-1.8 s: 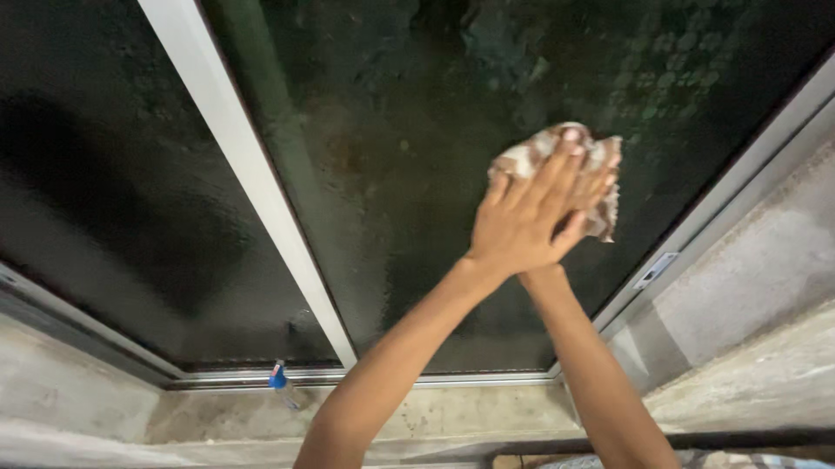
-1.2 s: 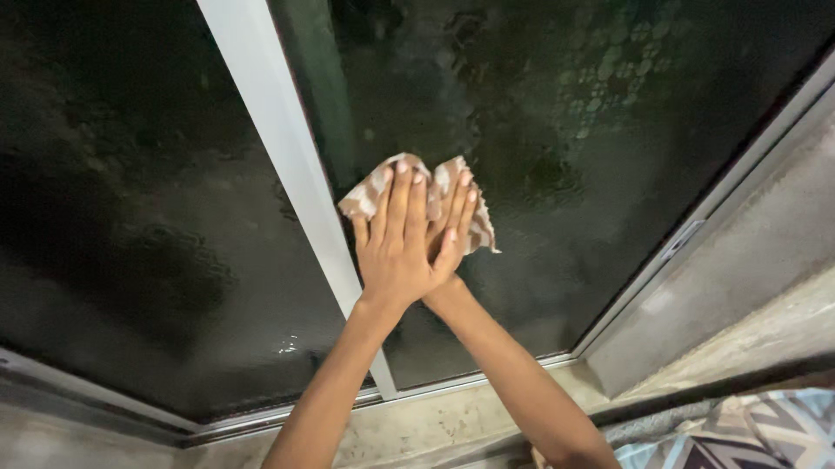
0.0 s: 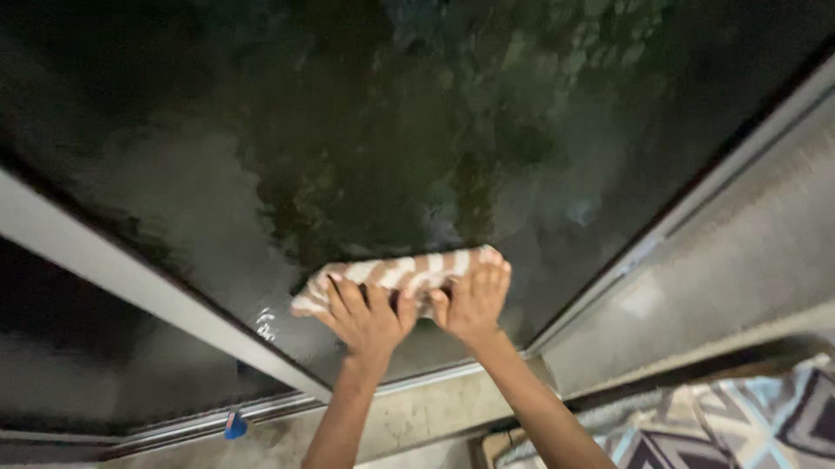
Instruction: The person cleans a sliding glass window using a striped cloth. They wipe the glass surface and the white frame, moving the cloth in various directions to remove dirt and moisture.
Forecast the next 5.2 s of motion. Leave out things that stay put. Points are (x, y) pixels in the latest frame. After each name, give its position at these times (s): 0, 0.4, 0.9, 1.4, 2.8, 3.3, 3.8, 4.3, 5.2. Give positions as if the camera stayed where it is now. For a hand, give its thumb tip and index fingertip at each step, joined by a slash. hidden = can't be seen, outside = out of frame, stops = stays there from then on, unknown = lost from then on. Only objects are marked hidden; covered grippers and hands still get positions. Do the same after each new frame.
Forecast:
brown and white striped cloth: (402, 278) (505, 257) (560, 215) (611, 156) (572, 224) (513, 190) (442, 225) (430, 292) (608, 225)
left hand: (405, 290)/(369, 279) (514, 264)/(489, 246) (565, 228)/(542, 204) (613, 159)/(595, 126) (571, 225)/(546, 203) (511, 193)/(482, 162) (438, 231)/(393, 211) (425, 294)/(388, 283) (613, 226)/(575, 211)
right hand: (435, 293)/(468, 260) (532, 270)/(558, 248) (575, 236)/(598, 210) (627, 157)/(665, 122) (582, 224)/(614, 196) (529, 193)/(561, 152) (462, 232)/(479, 190) (444, 292)/(446, 264) (618, 224)/(638, 191)

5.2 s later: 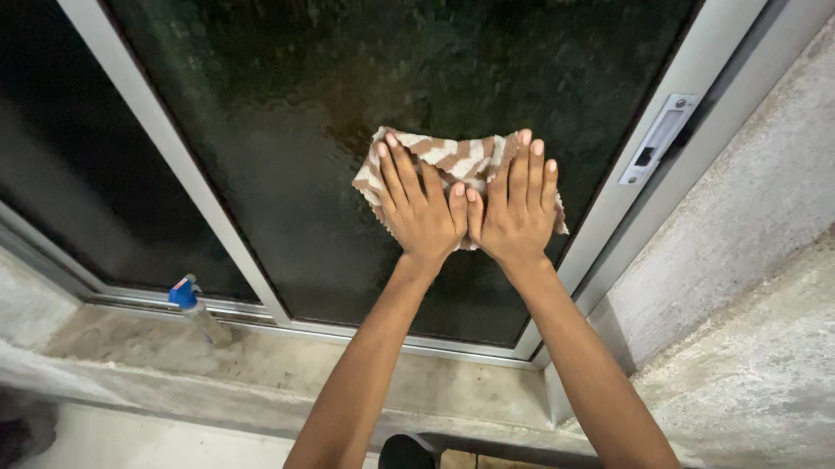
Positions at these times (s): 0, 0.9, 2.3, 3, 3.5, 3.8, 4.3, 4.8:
brown and white striped cloth: (459, 182) (613, 215) (757, 22) (637, 205) (600, 266) (578, 287) (546, 325) (556, 319)
left hand: (456, 181)/(421, 153) (644, 219)/(681, 172) (762, 94)/outside (635, 251)/(660, 209) (593, 300)/(609, 271) (576, 317)/(580, 296) (536, 349)/(547, 328) (547, 342)/(561, 319)
right hand: (475, 186)/(511, 148) (603, 280)/(662, 267) (693, 61)/(757, 11) (577, 219)/(624, 196) (564, 253)/(622, 243) (545, 277)/(596, 272) (514, 319)/(551, 317) (524, 311)/(568, 309)

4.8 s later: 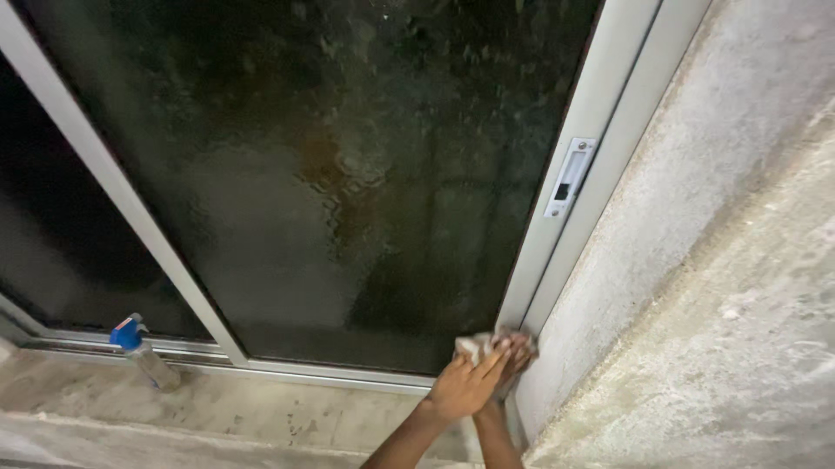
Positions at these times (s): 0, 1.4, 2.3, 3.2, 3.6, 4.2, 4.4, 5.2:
brown and white striped cloth: (496, 352) outside outside outside outside outside outside outside
left hand: (489, 376)/(501, 351) (598, 58)/outside outside (615, 4)/outside outside outside outside outside
right hand: (465, 344)/(506, 341) outside outside outside outside outside outside outside

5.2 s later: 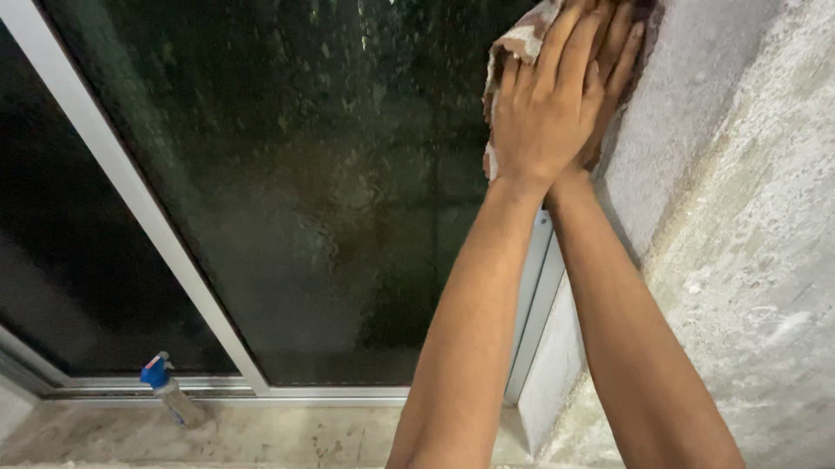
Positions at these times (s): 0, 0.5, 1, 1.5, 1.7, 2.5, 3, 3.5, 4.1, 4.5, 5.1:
brown and white striped cloth: (568, 63) (553, 97) (554, 116) (549, 143) (547, 151) (530, 251) (513, 303) (499, 315) (505, 288) (519, 214) (568, 33)
left hand: (590, 59)/(588, 14) (568, 117)/(581, 67) (569, 130)/(578, 85) (559, 160)/(577, 119) (555, 165)/(575, 128) (535, 271)/(546, 243) (519, 316)/(527, 297) (510, 328)/(518, 311) (509, 297)/(520, 279) (532, 232)/(538, 196) (589, 71)/outside
right hand: (537, 64)/(575, 18) (515, 105)/(561, 58) (506, 124)/(552, 82) (503, 166)/(540, 131) (496, 195)/(516, 171) (506, 257)/(533, 239) (495, 305)/(516, 292) (477, 325)/(501, 311) (479, 290)/(510, 280) (485, 219)/(519, 204) (541, 33)/outside

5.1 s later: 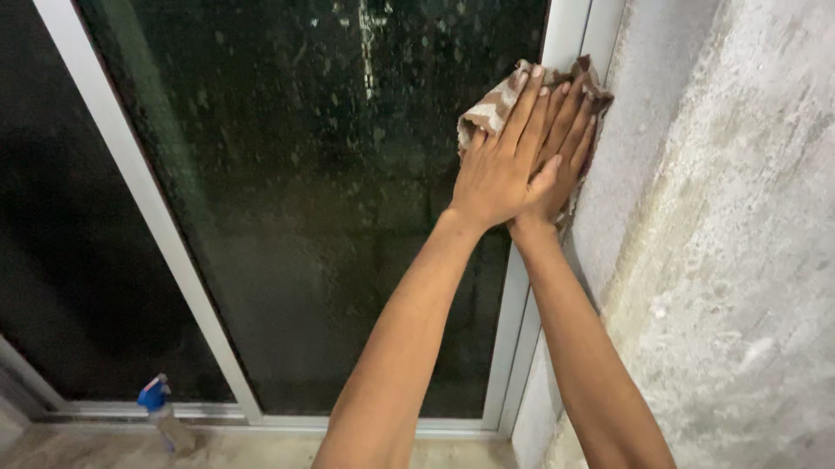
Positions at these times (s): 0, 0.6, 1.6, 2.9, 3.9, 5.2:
brown and white striped cloth: (535, 128) (556, 30) (534, 95) outside (536, 80) outside
left hand: (553, 158)/(540, 89) (574, 66)/outside (546, 132)/(536, 64) outside (552, 109)/(536, 38) (547, 17)/outside
right hand: (514, 125)/(559, 83) (525, 28)/outside (516, 90)/(564, 51) outside (523, 74)/(560, 31) outside

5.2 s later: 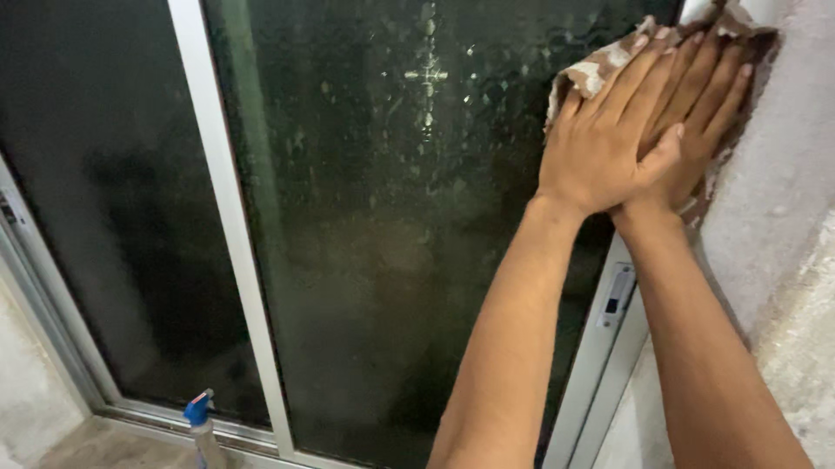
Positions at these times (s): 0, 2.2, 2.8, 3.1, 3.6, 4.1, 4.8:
brown and white striped cloth: (659, 94) (635, 252) (640, 248) (639, 260) (630, 298) (616, 316) (591, 366)
left hand: (675, 130)/(667, 54) (674, 258)/(659, 215) (671, 281)/(664, 223) (666, 294)/(660, 239) (653, 328)/(649, 279) (639, 341)/(636, 294) (610, 382)/(609, 340)
right hand: (635, 81)/(692, 34) (629, 237)/(660, 214) (609, 256)/(654, 222) (603, 268)/(651, 237) (613, 286)/(660, 281) (604, 315)/(643, 303) (579, 359)/(613, 351)

